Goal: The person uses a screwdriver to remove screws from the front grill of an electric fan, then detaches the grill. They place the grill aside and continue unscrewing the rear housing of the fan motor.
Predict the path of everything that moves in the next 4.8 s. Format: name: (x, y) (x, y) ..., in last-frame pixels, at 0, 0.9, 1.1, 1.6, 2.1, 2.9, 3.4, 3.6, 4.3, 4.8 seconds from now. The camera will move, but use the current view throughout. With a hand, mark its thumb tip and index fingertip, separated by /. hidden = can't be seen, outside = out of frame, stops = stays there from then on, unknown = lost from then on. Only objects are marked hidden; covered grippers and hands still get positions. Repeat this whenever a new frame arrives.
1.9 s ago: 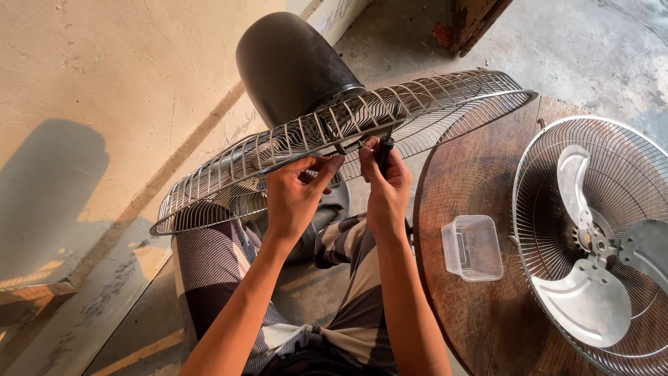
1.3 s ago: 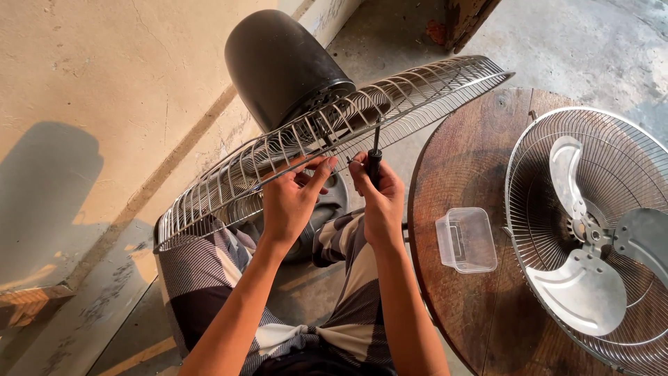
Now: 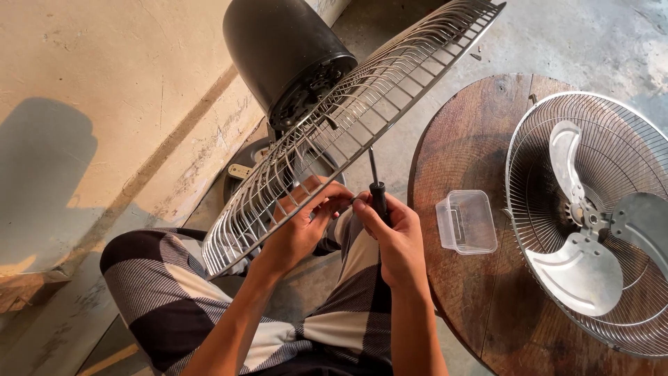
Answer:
black-handled screwdriver: (377, 188) (432, 223) (439, 235) (466, 255) (495, 248) (528, 242) (475, 220) (453, 197) (447, 110) (480, 128)
rear wire fan grill with open center ring: (334, 131) (323, 125) (323, 125) (323, 125) (323, 125) (323, 125) (323, 125) (323, 125) (317, 140) (322, 152)
small metal screw: (355, 198) (388, 227) (402, 235) (440, 245) hidden hidden hidden hidden hidden hidden
left hand: (339, 204)/(348, 194) (383, 232)/(387, 223) (397, 241)/(401, 232) (436, 248)/(436, 243) (462, 244)/(460, 240) (447, 230)/(444, 228) (420, 244)/(413, 232) (390, 246)/(383, 233) (214, 204)/(191, 207) (164, 168)/(137, 150)
right hand: (360, 203)/(356, 203) (415, 236)/(412, 226) (415, 244)/(415, 233) (443, 257)/(444, 245) (480, 243)/(481, 237) (517, 241)/(509, 237) (459, 220)/(458, 215) (438, 199)/(437, 194) (413, 96)/(432, 89) (457, 109)/(476, 106)

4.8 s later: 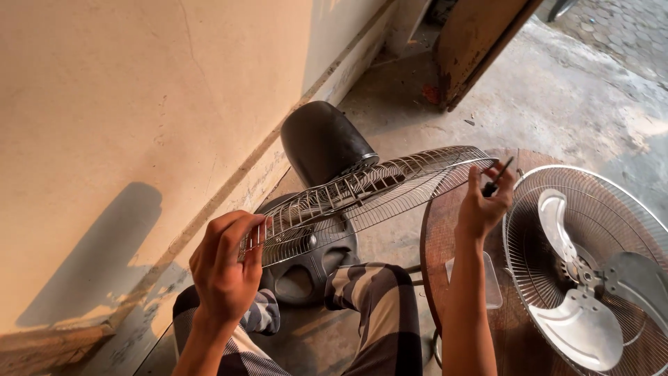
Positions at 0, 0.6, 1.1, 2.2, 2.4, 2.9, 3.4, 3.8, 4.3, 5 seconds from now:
black-handled screwdriver: (494, 184) (491, 193) (489, 207) (567, 338) (603, 368) outside outside outside outside outside
rear wire fan grill with open center ring: (360, 201) (349, 208) (336, 229) (389, 296) (407, 310) (486, 311) (569, 300) (629, 292) (625, 269) (622, 260)
left hand: (265, 226)/(256, 216) (229, 246)/(232, 231) (197, 260)/(196, 247) (225, 309)/(241, 280) (262, 316)/(266, 279) (321, 310)/(335, 293) (413, 272)/(420, 263) (483, 238)/(483, 238) (515, 212)/(491, 223) (520, 205)/(495, 214)
right hand: (474, 168)/(490, 166) (483, 178)/(474, 183) (475, 198)/(470, 202) (549, 324)/(535, 320) (581, 349)/(566, 345) outside outside outside outside outside

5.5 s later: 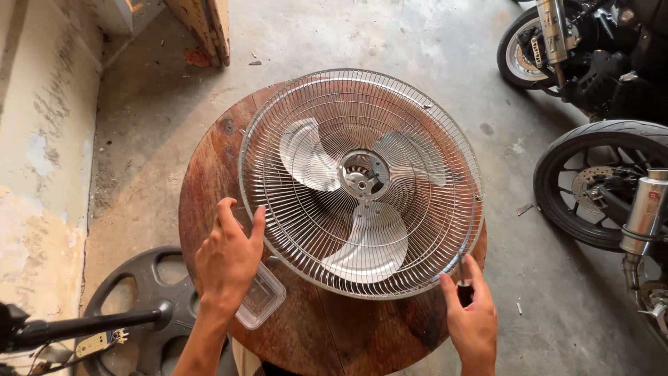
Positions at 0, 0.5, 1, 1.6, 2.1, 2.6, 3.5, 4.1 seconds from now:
black-handled screwdriver: (463, 284) (387, 310) (269, 366) outside (69, 358) (57, 333) (55, 337) (55, 331)
black fan motor housing: (8, 329) (8, 329) (8, 329) (8, 329) (8, 329) outside outside outside
left hand: (260, 210)/(231, 202) (219, 298)/(182, 274) outside outside outside outside outside outside
right hand: (444, 276)/(470, 258) (372, 319)/(381, 275) outside/(259, 341) outside outside/(55, 341) (50, 349)/(47, 318) (49, 351)/(43, 326) (45, 348)/(50, 317)

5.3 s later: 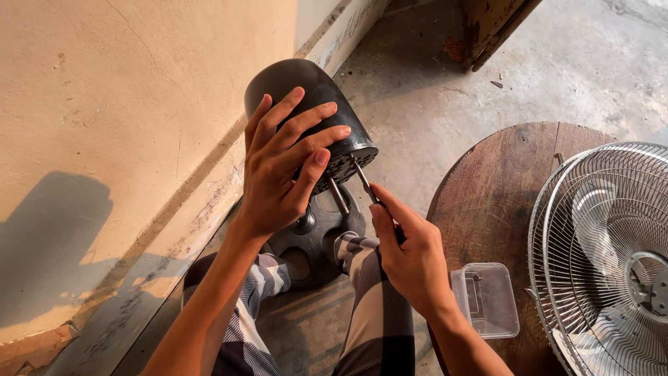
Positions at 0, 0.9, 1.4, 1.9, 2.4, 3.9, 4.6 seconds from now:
left hand: (323, 149)/(344, 135) (323, 151)/(346, 135) (320, 151)/(344, 135) (305, 188)/(286, 193) (378, 207)/(376, 211) (379, 203)/(367, 215) (369, 203)/(367, 218)
right hand: (373, 210)/(372, 185) (372, 211)/(372, 184) (371, 210)/(370, 180) (381, 222)/(378, 171) (383, 222)/(387, 167) (385, 242)/(377, 241) (379, 247)/(374, 238)

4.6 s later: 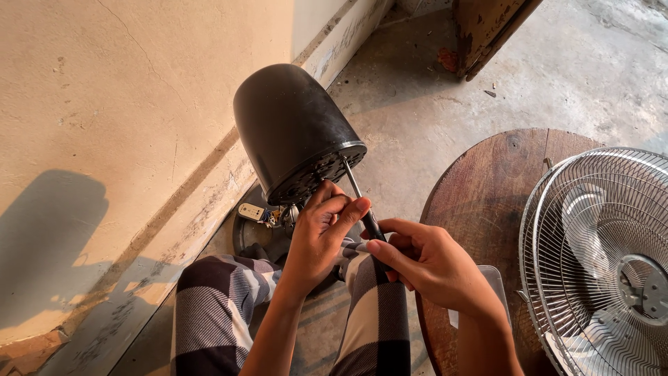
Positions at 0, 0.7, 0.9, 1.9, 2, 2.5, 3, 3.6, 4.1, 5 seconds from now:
left hand: (364, 205)/(362, 220) (365, 215)/(353, 223) (363, 212)/(353, 222) (363, 213)/(352, 222) (361, 212)/(349, 224) (357, 210)/(352, 224) (360, 216)/(348, 228) (359, 215)/(356, 223) stops
right hand: (374, 248)/(369, 240) (371, 251)/(367, 267) (368, 252)/(377, 275) (370, 243)/(355, 247) (370, 243)/(356, 249) (372, 243)/(352, 242) (370, 245)/(355, 244) (367, 244)/(350, 247) stops

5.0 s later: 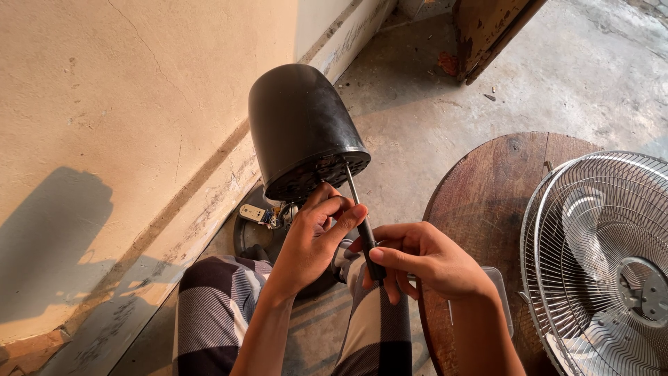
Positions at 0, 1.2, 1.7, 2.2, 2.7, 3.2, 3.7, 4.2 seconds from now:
right hand: (374, 251)/(353, 250) (376, 246)/(353, 249) (371, 248)/(358, 254) (370, 244)/(353, 242) (368, 250)/(357, 258) (365, 251)/(362, 263) (363, 245)/(348, 256) (368, 249)/(359, 260)

